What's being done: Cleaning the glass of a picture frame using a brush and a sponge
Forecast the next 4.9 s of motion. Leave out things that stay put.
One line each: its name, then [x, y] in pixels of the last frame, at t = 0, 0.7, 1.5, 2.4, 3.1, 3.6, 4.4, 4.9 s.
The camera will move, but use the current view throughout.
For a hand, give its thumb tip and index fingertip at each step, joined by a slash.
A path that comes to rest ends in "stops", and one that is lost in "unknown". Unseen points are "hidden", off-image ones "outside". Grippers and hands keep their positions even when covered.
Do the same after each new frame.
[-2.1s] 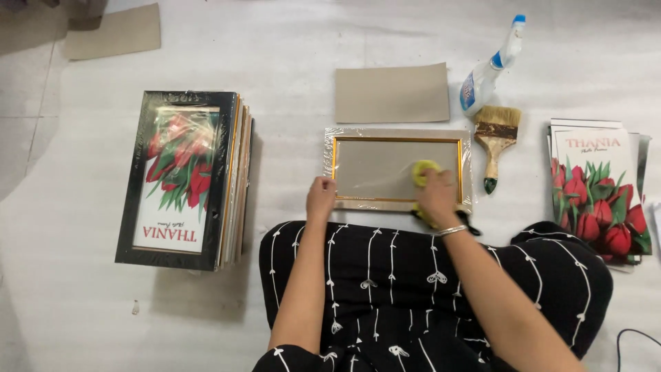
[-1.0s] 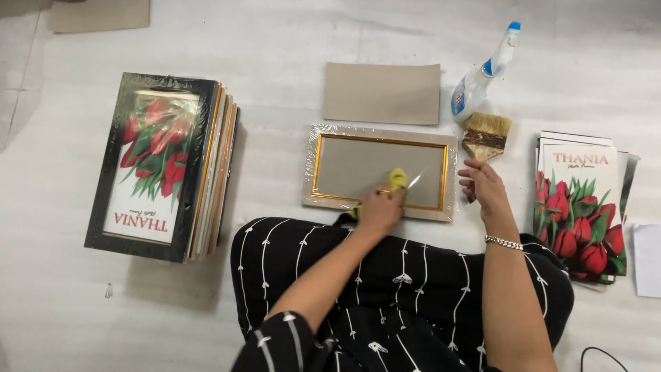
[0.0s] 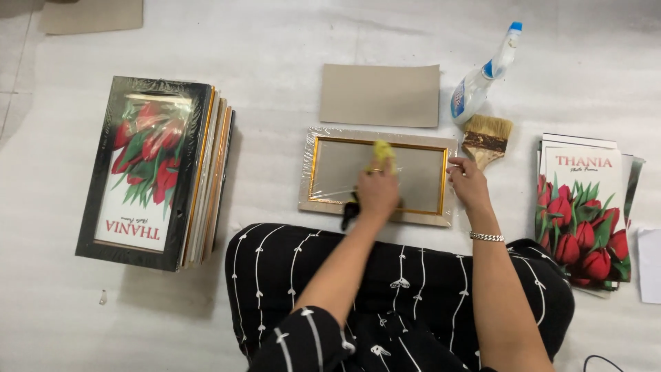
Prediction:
yellow cleaning cloth with black trim: [380, 160] [318, 141] [431, 151] [358, 164] [339, 170] [400, 192] [326, 200] [420, 203]
left hand: [393, 177]/[389, 159] [317, 153]/[321, 141] [437, 164]/[444, 147] [366, 183]/[366, 163] [333, 187]/[346, 174] [397, 206]/[409, 197] [314, 213]/[326, 204] [419, 211]/[426, 207]

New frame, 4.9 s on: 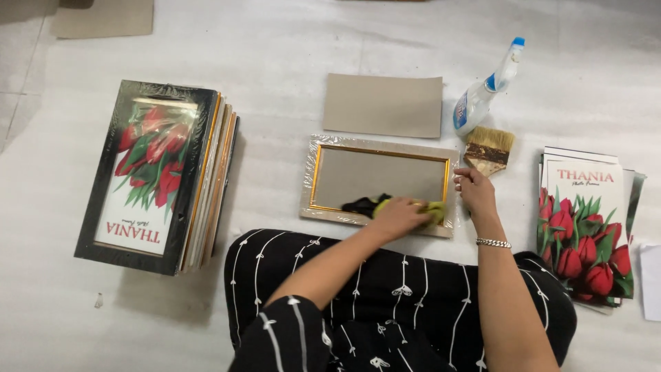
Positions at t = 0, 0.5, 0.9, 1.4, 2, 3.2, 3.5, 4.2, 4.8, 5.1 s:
yellow cleaning cloth with black trim: [423, 212] [353, 184] [387, 175] [405, 168] [336, 145] [417, 155] [402, 191] [382, 163] [348, 148] [350, 166]
left hand: [422, 220]/[429, 216] [345, 195]/[356, 188] [382, 187]/[392, 182] [399, 183]/[410, 175] [347, 159]/[345, 140] [410, 163]/[420, 159] [391, 200]/[408, 195] [374, 177]/[390, 166] [342, 164]/[356, 144] [343, 185]/[359, 165]
right hand: [463, 180]/[456, 172] [463, 182]/[455, 174] [457, 182]/[449, 175] [461, 183]/[453, 176] [458, 182]/[450, 176] [467, 178]/[459, 171] [463, 179]/[454, 173] [460, 180]/[453, 174] [451, 188]/[445, 182] [449, 188]/[444, 182]

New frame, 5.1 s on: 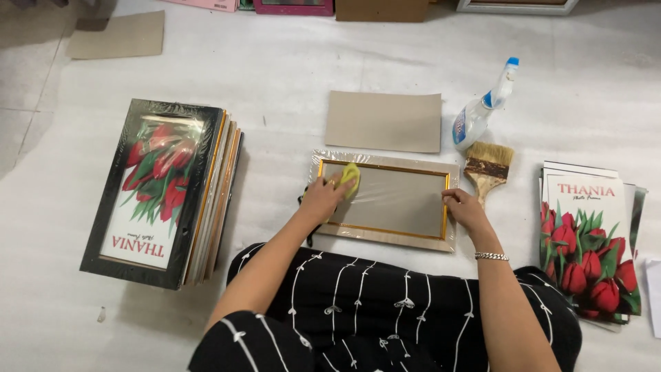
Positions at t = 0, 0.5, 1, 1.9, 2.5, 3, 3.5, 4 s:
yellow cleaning cloth with black trim: [347, 179] [328, 176] [327, 188] [395, 215] [424, 192] [430, 161] [433, 221] [305, 165]
left hand: [340, 197]/[356, 178] [326, 196]/[334, 175] [325, 206]/[335, 184] [390, 231]/[401, 221] [419, 207]/[426, 199] [430, 178]/[438, 160] [424, 231]/[434, 225] [313, 187]/[312, 167]
right hand: [445, 201]/[440, 195] [441, 203]/[437, 197] [439, 203]/[437, 196] [438, 202]/[435, 196] [467, 189]/[463, 183] [470, 185]/[465, 181] [468, 188]/[462, 183] [457, 199]/[460, 193]

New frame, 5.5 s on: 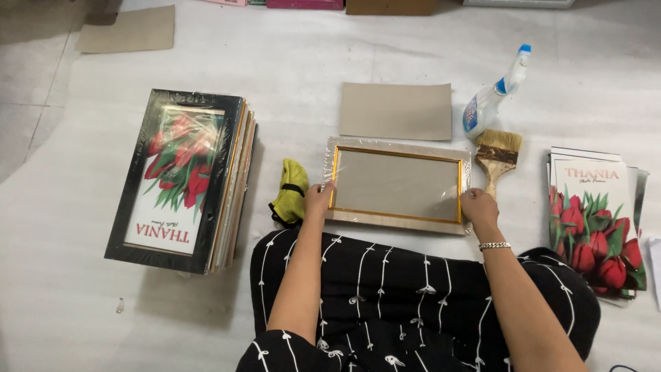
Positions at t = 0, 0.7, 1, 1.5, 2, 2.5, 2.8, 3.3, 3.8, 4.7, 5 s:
yellow cleaning cloth with black trim: [290, 192] [290, 192] [290, 192] [308, 171] [339, 183] [349, 173] [364, 185] [391, 190] [408, 157] [445, 181] [447, 207]
left hand: [334, 183]/[327, 188] [331, 180]/[325, 187] [331, 193]/[322, 189] [314, 188]/[308, 168] [332, 198]/[336, 185] [343, 186]/[355, 175] [362, 192]/[375, 184] [383, 201]/[393, 197] [411, 162]/[419, 150] [445, 191]/[454, 186] [445, 212]/[457, 213]

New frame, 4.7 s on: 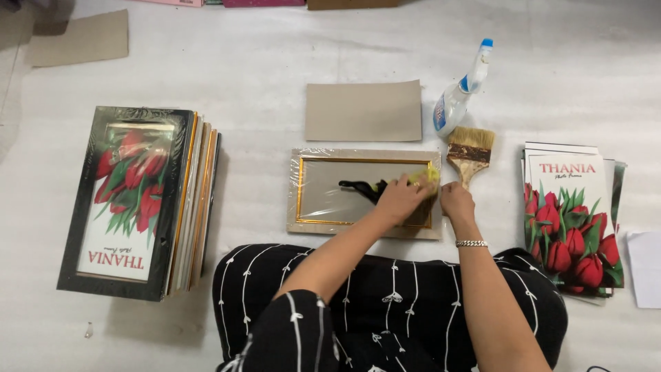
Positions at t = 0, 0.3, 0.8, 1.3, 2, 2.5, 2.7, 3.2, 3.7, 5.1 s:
yellow cleaning cloth with black trim: [420, 182] [422, 210] [409, 159] [294, 164] [416, 185] [306, 185] [363, 192] [397, 206] [318, 203] [385, 201]
left hand: [420, 193]/[429, 187] [419, 215]/[431, 215] [410, 172]/[419, 161] [299, 171]/[295, 153] [419, 198]/[431, 189] [311, 182]/[301, 191] [369, 205]/[374, 192] [395, 217]/[402, 208] [315, 220]/[321, 203] [392, 211]/[399, 207]

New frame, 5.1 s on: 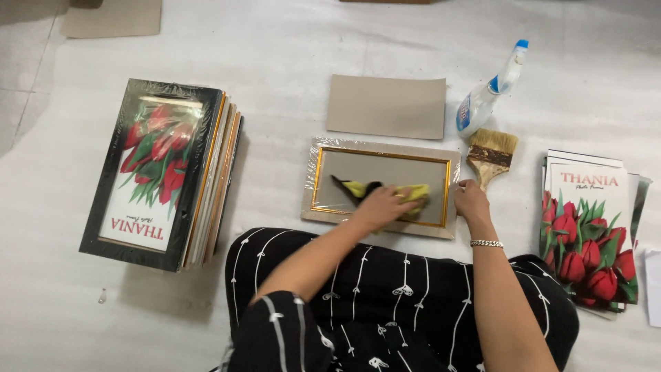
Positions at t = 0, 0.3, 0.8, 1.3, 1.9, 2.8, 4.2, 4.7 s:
yellow cleaning cloth with black trim: [403, 196] [423, 192] [327, 167] [442, 172] [317, 153] [434, 203] [395, 155] [372, 193]
left hand: [410, 207]/[417, 204] [432, 199]/[443, 192] [339, 175]/[338, 156] [454, 180]/[462, 168] [327, 164]/[319, 141] [433, 219]/[449, 204] [392, 164]/[408, 149] [373, 201]/[386, 189]

